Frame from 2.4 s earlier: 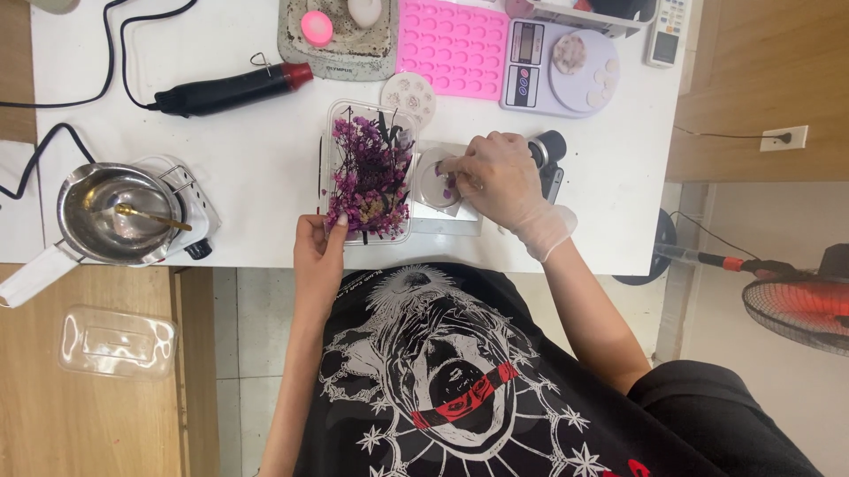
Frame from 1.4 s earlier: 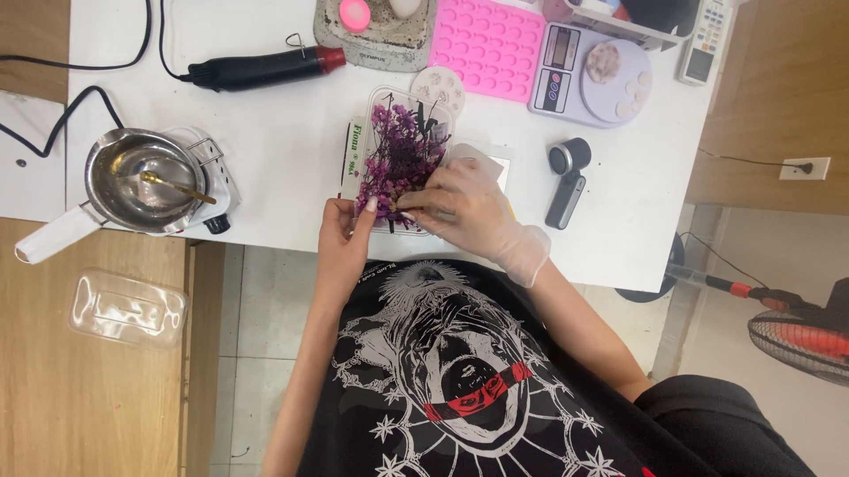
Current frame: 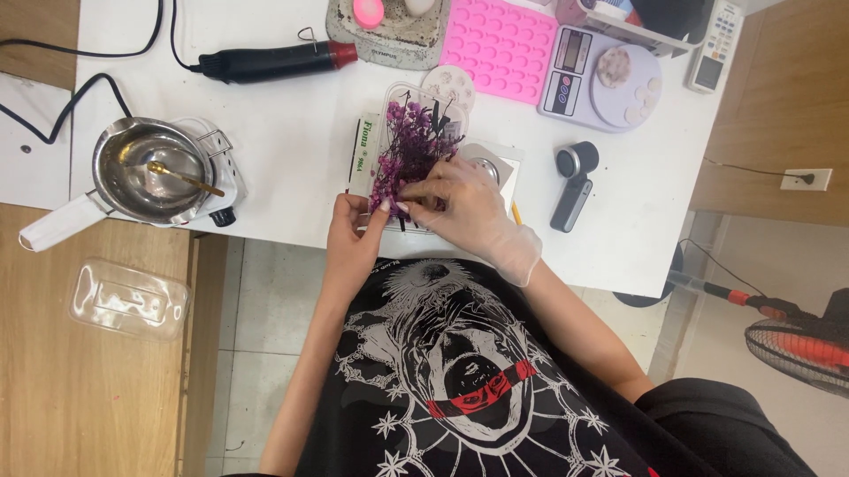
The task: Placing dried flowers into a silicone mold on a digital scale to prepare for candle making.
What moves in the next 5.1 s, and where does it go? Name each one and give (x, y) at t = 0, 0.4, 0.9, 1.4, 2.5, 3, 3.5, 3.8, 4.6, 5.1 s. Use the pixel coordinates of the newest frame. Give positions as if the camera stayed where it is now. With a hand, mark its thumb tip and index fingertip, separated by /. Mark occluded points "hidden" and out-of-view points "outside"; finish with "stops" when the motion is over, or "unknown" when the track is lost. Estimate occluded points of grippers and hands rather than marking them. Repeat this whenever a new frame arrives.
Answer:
small purple dried flower piece: hidden hidden hidden hidden hidden (414, 192) (480, 183) (480, 183) (476, 186) hidden
left hand: (386, 205)/(373, 207) (386, 206)/(374, 208) (391, 201)/(365, 185) (384, 196)/(377, 188) (394, 202)/(379, 187) (392, 200)/(377, 189) (374, 196)/(362, 187) stops
right hand: (409, 209)/(406, 195) (408, 209)/(407, 196) (416, 204)/(411, 191) (428, 188)/(420, 172) (416, 206)/(401, 195) (426, 197)/(418, 187) (490, 190)/(479, 177) (487, 189)/(480, 180) (481, 187)/(483, 180) (481, 189)/(475, 181)

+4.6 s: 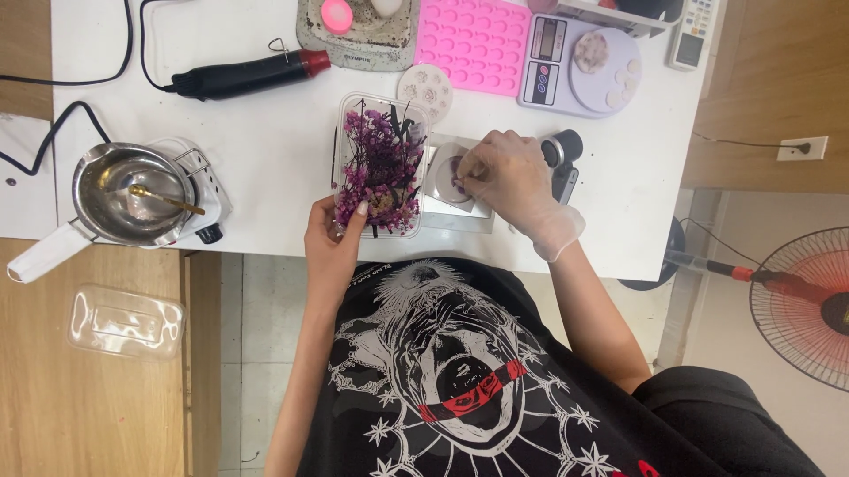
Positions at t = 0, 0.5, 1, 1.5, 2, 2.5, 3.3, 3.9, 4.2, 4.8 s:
clear plastic tub of purple dried flowers: (381, 167) (382, 166) (382, 169) (389, 166) (381, 168) (301, 179) (282, 181) (350, 144) stops
square gray silicone mold with round cavity: (452, 178) (452, 178) (452, 178) (453, 179) (448, 179) (451, 185) (449, 190) (447, 189) (442, 196) (443, 189)
black gadget with cylindrical head and gray handle: (565, 159) (565, 159) (565, 159) (565, 159) (565, 159) (565, 159) (565, 159) (565, 159) (540, 175) (543, 176)
left hand: (362, 206)/(349, 197) (362, 207)/(349, 199) (360, 207)/(346, 199) (360, 209)/(346, 201) (344, 213)/(334, 205) (285, 222)/(284, 224) (273, 222)/(262, 225) (415, 206)/(397, 165) (443, 243)/(440, 156) (400, 197)/(388, 173)
right hand: (464, 183)/(464, 176) (464, 185)/(457, 178) (457, 186)/(459, 180) (455, 185)/(461, 178) (450, 189)/(456, 181) (451, 196)/(455, 187) (448, 193)/(452, 190) (459, 189)/(464, 180) (535, 177)/(564, 160) (529, 191)/(552, 182)

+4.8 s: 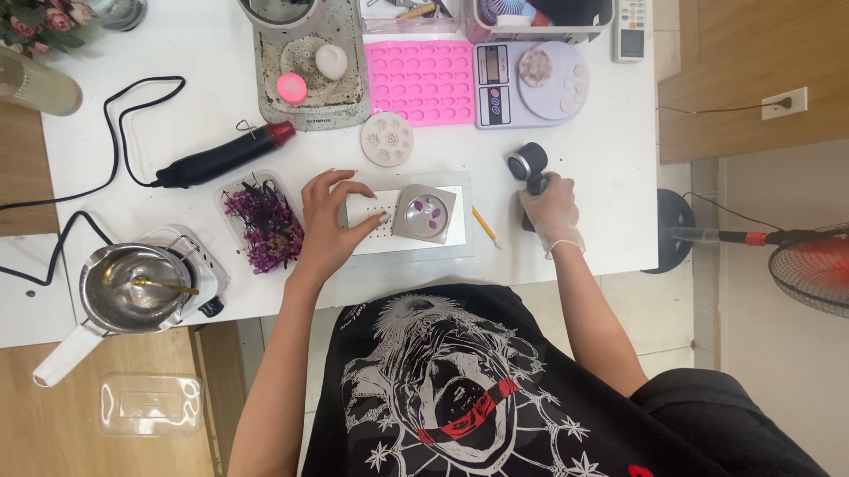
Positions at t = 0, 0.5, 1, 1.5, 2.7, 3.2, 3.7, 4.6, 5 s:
square gray silicone mold with round cavity: (424, 213) (424, 213) (424, 213) (424, 213) (419, 202) (412, 197) (410, 193) (398, 196) (400, 199)
black gadget with cylindrical head and gray handle: (531, 178) (529, 173) (532, 167) (533, 166) (458, 203) (453, 211) stops
small purple dried flower piece: (385, 219) (380, 216) (390, 212) (411, 209) hidden hidden hidden hidden hidden
left hand: (384, 222)/(370, 201) (378, 220)/(372, 216) (389, 222)/(383, 215) (416, 227)/(400, 201) (433, 232)/(401, 174) (422, 233)/(406, 166) (425, 224)/(401, 160) (427, 271)/(420, 253) (418, 263)/(412, 236)
right hand: (520, 193)/(543, 180) (519, 189)/(541, 177) (522, 185)/(545, 171) (530, 178)/(546, 174) (457, 208)/(484, 193) (448, 217)/(480, 213) (444, 220)/(474, 229) (450, 207)/(459, 173) (454, 215)/(451, 177)

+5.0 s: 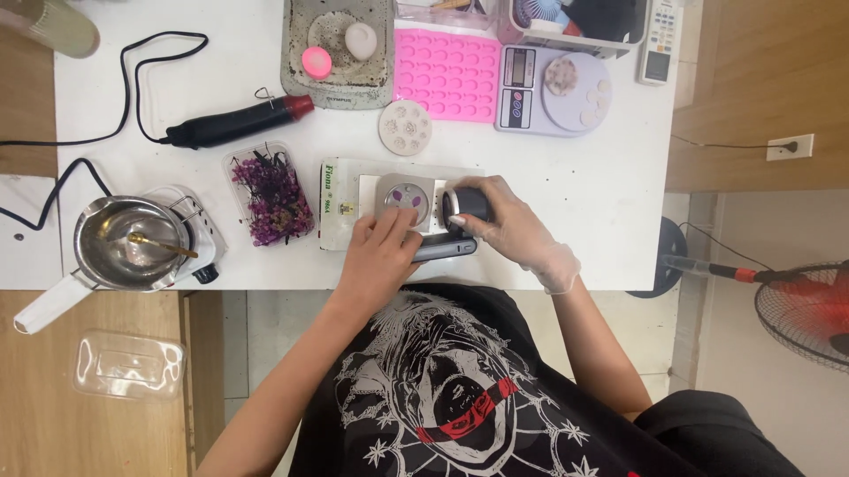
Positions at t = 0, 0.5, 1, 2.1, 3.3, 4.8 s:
square gray silicone mold with round cavity: (405, 203) (410, 206) (407, 206) hidden (466, 194) (466, 194)
black gadget with cylindrical head and gray handle: (455, 223) (450, 220) (444, 220) (496, 224) stops
left hand: (415, 268)/(412, 241) (425, 257)/(389, 185) (427, 264)/(380, 183) (308, 252)/(303, 249) (323, 255)/(312, 244) (324, 235)/(317, 234)
right hand: (456, 223)/(456, 186) (452, 216)/(459, 182) (455, 215)/(461, 177) (374, 180)/(364, 168) (343, 215)/(346, 215) (327, 221)/(330, 222)

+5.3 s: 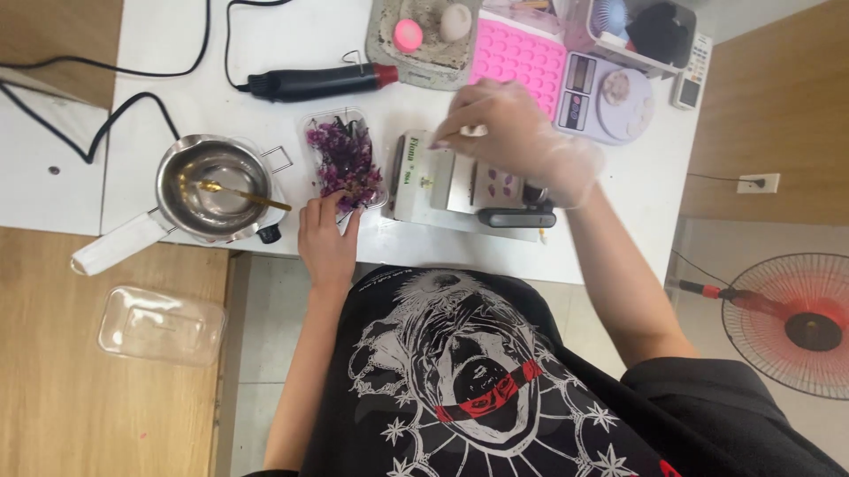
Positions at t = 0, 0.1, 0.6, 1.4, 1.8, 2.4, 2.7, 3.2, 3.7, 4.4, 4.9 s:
clear plastic tub of purple dried flowers: (345, 162) (339, 158) (370, 148) stops
small purple dried flower piece: (434, 146) (512, 140) (509, 180) hidden hidden hidden hidden hidden hidden hidden hidden
left hand: (359, 211)/(340, 193) (359, 212)/(335, 191) (481, 213)/(484, 183) (492, 212)/(499, 187) (484, 210)/(489, 181) (491, 208)/(496, 176) (493, 207)/(498, 173) (491, 209)/(496, 179) (496, 214)/(498, 186) (500, 215)/(501, 184) (509, 215)/(509, 180)
right hand: (442, 145)/(436, 142) (518, 141)/(511, 135) (519, 183)/(517, 177) (519, 173)/(516, 168) (522, 176)/(520, 171) (516, 188)/(516, 181) (514, 188)/(519, 181) (523, 174)/(526, 167) (518, 170)/(526, 155) (523, 164)/(524, 148) (515, 157)/(522, 136)

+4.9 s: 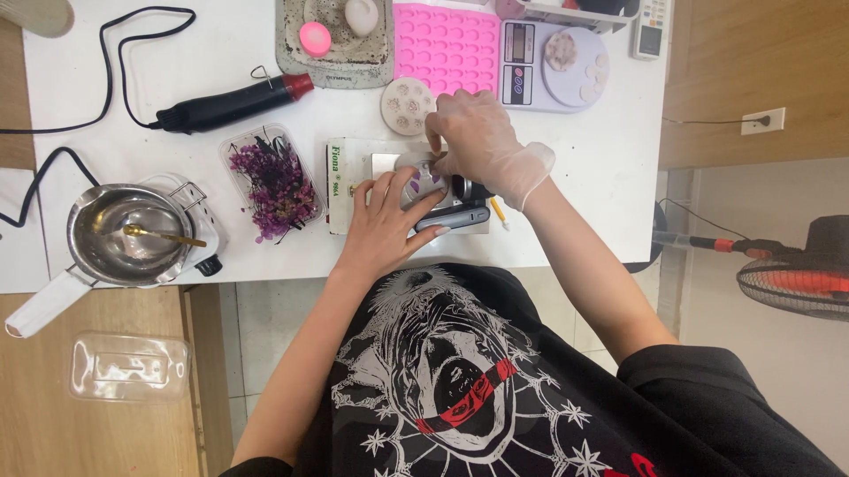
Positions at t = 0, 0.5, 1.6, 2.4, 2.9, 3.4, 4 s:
left hand: (442, 230)/(436, 194) (442, 232)/(436, 192) (304, 264)/(293, 270) (299, 251)/(295, 250) (311, 250)/(297, 243) (331, 235)/(315, 228) (319, 230)/(313, 226)
right hand: (440, 169)/(442, 148) (443, 170)/(443, 147) (366, 194)/(365, 182) (335, 232)/(328, 227) (324, 222)/(322, 217) (334, 195)/(336, 190) (325, 216)/(315, 213)

